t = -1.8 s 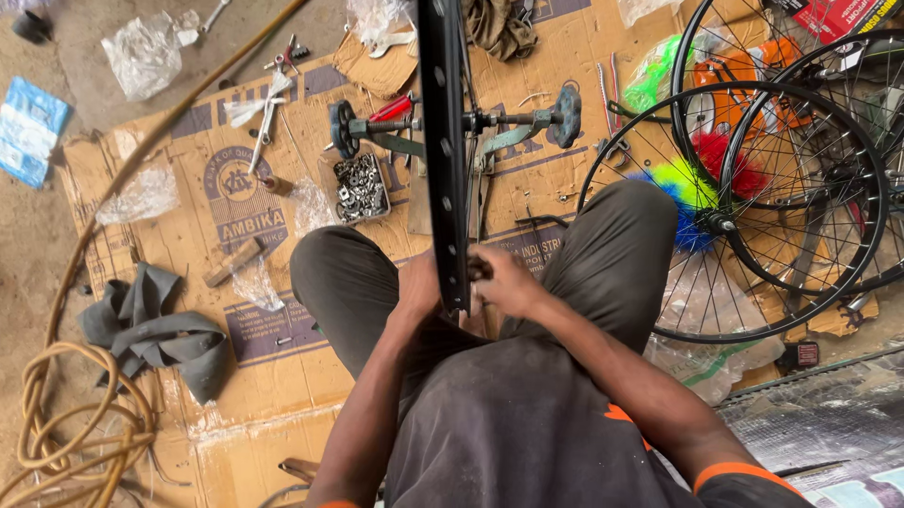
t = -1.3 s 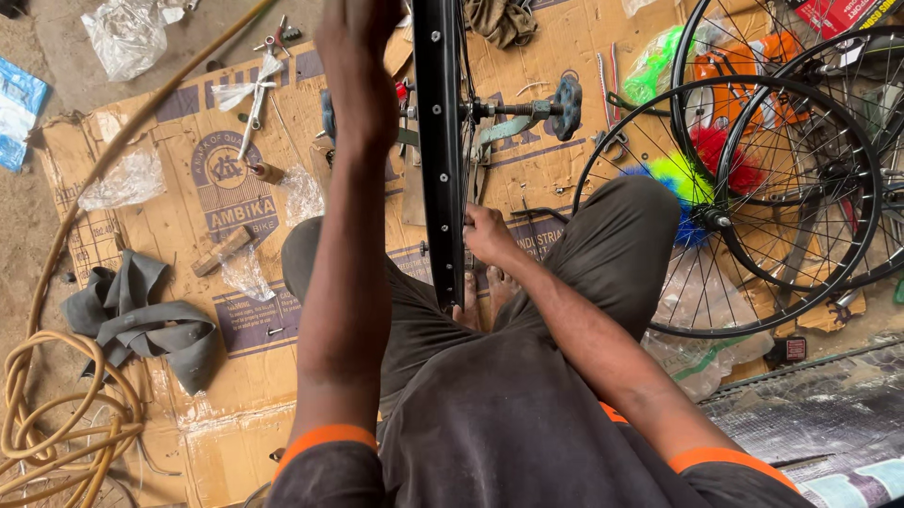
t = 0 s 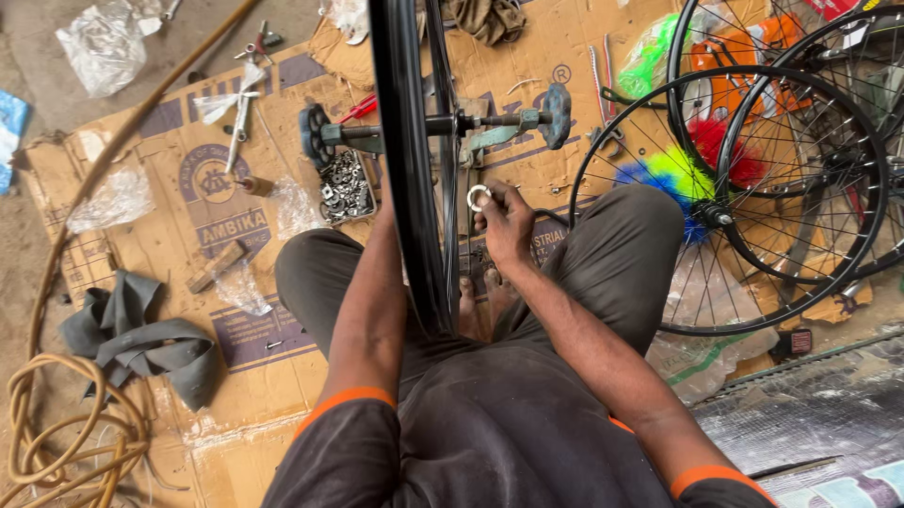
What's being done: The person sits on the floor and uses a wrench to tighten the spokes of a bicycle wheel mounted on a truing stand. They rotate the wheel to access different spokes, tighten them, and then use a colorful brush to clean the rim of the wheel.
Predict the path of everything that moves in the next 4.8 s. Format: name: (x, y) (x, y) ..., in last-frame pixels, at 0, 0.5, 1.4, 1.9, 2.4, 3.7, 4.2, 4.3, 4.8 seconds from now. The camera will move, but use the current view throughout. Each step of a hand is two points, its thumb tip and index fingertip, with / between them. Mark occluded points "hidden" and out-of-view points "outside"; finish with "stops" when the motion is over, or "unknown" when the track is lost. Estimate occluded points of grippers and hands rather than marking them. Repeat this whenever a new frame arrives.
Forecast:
black spoked bicycle wheel: (420, 141) (413, 152) stops
silver ring-shaped spoke wrench: (479, 198) (469, 205) (466, 208) (474, 244) (461, 294) (453, 296) (452, 297) (452, 296) (453, 286)
right hand: (483, 199)/(484, 184) (472, 206)/(473, 193) (469, 208)/(471, 194) (480, 250)/(472, 233) (467, 316)/(455, 307) (433, 354)/(451, 314) (449, 339)/(453, 314) (447, 337)/(453, 313) (451, 323)/(454, 303)

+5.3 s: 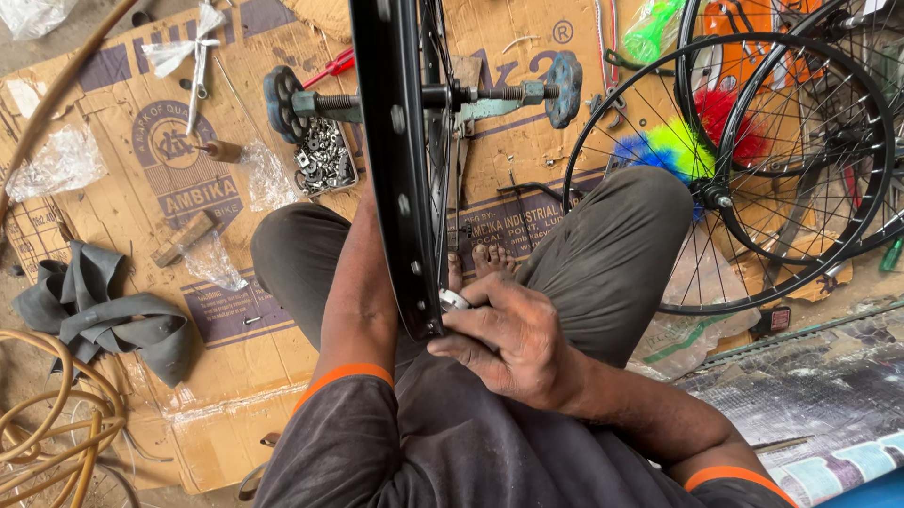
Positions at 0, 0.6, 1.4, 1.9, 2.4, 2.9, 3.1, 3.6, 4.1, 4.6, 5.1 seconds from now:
black spoked bicycle wheel: (404, 127) (395, 127) (396, 150) (389, 177) (400, 205) (390, 191) (387, 195) (397, 200) (408, 202) (386, 184) (404, 183)
silver ring-shaped spoke wrench: (453, 299) (479, 277) (433, 194) (431, 213) (435, 242) (424, 211) (424, 195) (425, 152) (431, 156) (435, 161) (438, 165)
left hand: (400, 118)/(415, 114) (395, 165)/(413, 167) (380, 286)/(357, 236) (390, 259)/(339, 198) (397, 271)/(369, 215) (380, 266)/(333, 206) (377, 266)/(328, 207) (408, 343)/(387, 311) (413, 309)/(412, 284) (416, 339)/(409, 312) (421, 314)/(419, 292)
right hand: (429, 355)/(444, 321) (488, 298)/(482, 285) (420, 203)/(426, 186) (416, 224)/(387, 166) (386, 225)/(438, 241) (432, 211)/(379, 172) (408, 238)/(362, 188) (373, 171)/(367, 129) (368, 199)/(342, 169) (434, 244)/(373, 183) (430, 118)/(395, 95)

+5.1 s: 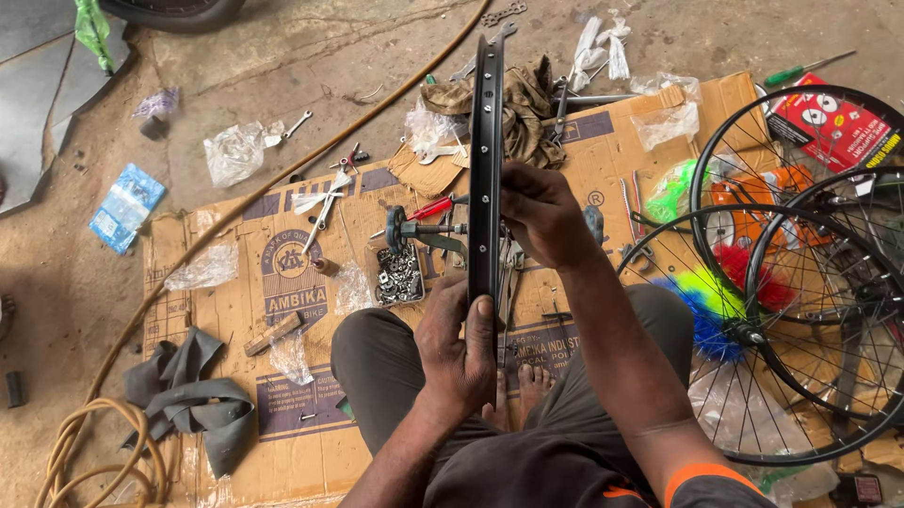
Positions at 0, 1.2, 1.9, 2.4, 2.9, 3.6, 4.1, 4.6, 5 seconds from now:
black spoked bicycle wheel: (486, 223) (480, 215) (482, 214) (482, 215) (487, 212) (493, 230) (498, 243) (487, 261) (487, 261)
silver ring-shaped spoke wrench: (504, 226) (496, 245) (499, 254) (501, 261) (506, 262) (541, 229) (534, 290) (526, 288) (523, 287)
left hand: (485, 297)/(485, 287) (475, 247)/(468, 211) (479, 259)/(464, 218) (479, 267)/(465, 228) (477, 268)/(462, 225) unknown
right hand: (504, 197)/(487, 186) (500, 250)/(492, 231) (483, 275)/(478, 223) (476, 252)/(491, 243) (483, 270)/(490, 241) (558, 234)/(556, 225) (534, 291)/(531, 286) (515, 290)/(525, 291) (514, 290)/(523, 293)

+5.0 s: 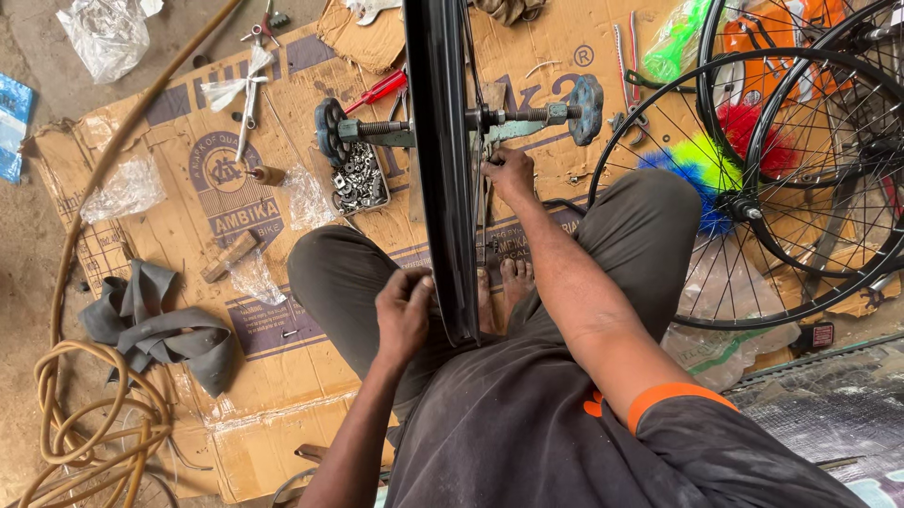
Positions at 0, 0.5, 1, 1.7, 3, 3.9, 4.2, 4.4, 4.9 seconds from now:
black spoked bicycle wheel: (445, 135) (451, 136) (457, 135) (457, 136) (447, 141) (441, 137) (430, 134) (426, 134) (421, 114)
silver ring-shaped spoke wrench: (493, 161) (497, 161) (498, 161) (497, 160) (495, 161) (490, 170) (488, 197) (487, 229) (438, 199)
left hand: (428, 279)/(430, 274) (445, 322)/(450, 297) (455, 325)/(458, 292) (458, 319)/(461, 298) (457, 339)/(436, 317) (457, 336)/(452, 326) (461, 330)/(452, 315) (458, 333)/(453, 319) (359, 267)/(345, 218)
right hand: (483, 166)/(493, 168) (484, 167)/(493, 169) (485, 168)/(492, 172) (484, 169)/(492, 171) (481, 169)/(490, 169) (485, 173)/(489, 170) (494, 197)/(488, 187) (491, 240)/(491, 225) (422, 211)/(415, 188)

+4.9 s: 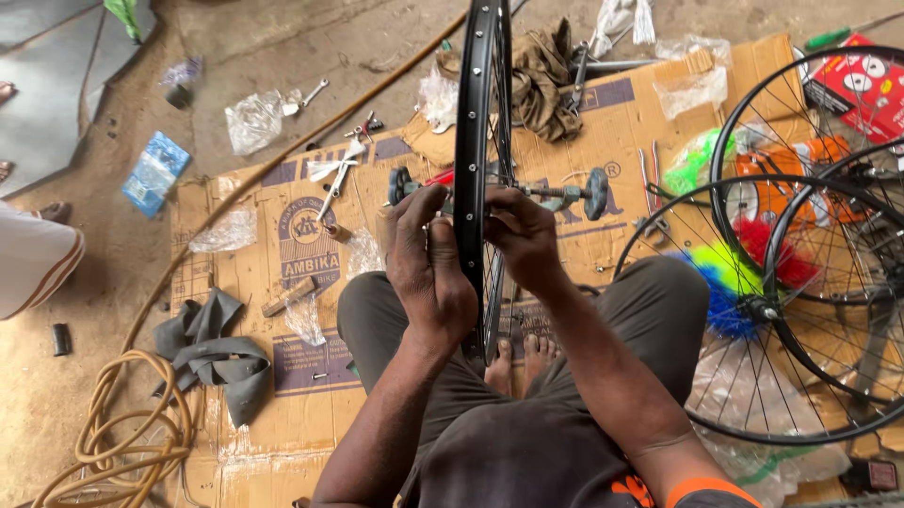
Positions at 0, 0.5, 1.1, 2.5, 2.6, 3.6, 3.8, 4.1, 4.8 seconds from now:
black spoked bicycle wheel: (482, 183) (486, 185) (491, 182) (488, 208) (487, 206) (493, 207) (499, 201) (504, 199) (505, 196)
silver ring-shaped spoke wrench: (492, 214) hidden hidden (529, 281) (532, 280) (517, 309) (522, 306) (520, 290) (520, 299)
left hand: (438, 222)/(436, 189) (434, 223)/(431, 188) (446, 268)/(479, 273) (509, 270)/(506, 256) (507, 270)/(503, 264) (495, 314)/(504, 314) (506, 323)/(500, 313) (509, 311)/(496, 307) (501, 323)/(490, 294)
right hand: (478, 223)/(477, 202) (470, 243)/(460, 193) (475, 283)/(484, 265) (533, 281)/(532, 267) (529, 288)/(528, 273) (510, 317)/(504, 308) (520, 300)/(518, 295) (511, 295)/(509, 295) (514, 328)/(511, 316)

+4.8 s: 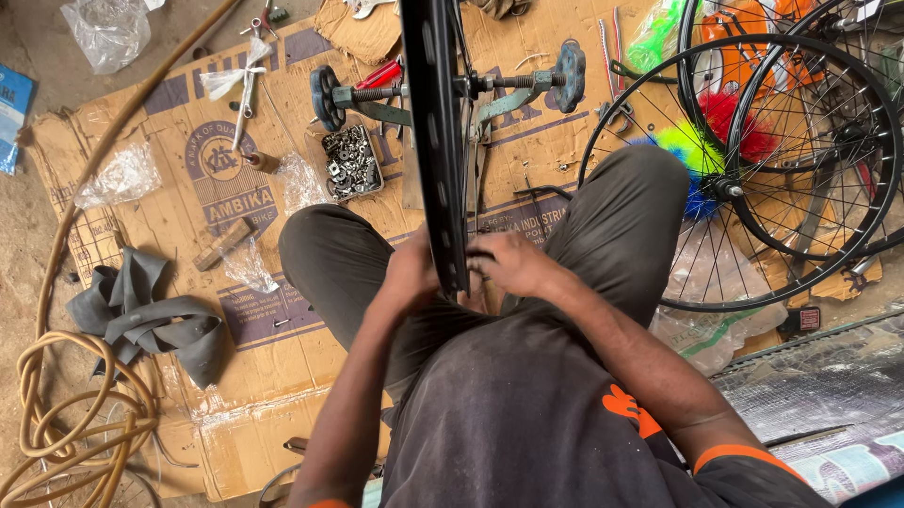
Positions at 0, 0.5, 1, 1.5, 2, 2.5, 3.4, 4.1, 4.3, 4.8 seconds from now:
silver ring-shaped spoke wrench: (471, 229) (472, 235) (509, 153) (491, 156) (488, 148) (486, 145) (486, 146) (486, 146) (485, 146) hidden
left hand: (455, 260)/(438, 230) (427, 191)/(422, 174) outside (415, 218)/(424, 228) (388, 212)/(395, 222) (410, 229)/(413, 239) (440, 260)/(440, 265) (437, 272)/(443, 253) (436, 273)/(442, 253) (429, 242)/(428, 228)
right hand: (470, 264)/(464, 251) (467, 243)/(467, 229) (508, 167)/(507, 133) (488, 153)/(484, 147) (477, 153)/(484, 149) (474, 151)/(482, 150) (473, 151)/(484, 148) (474, 152)/(481, 151) (473, 152)/(481, 150) (489, 142)/(495, 133)

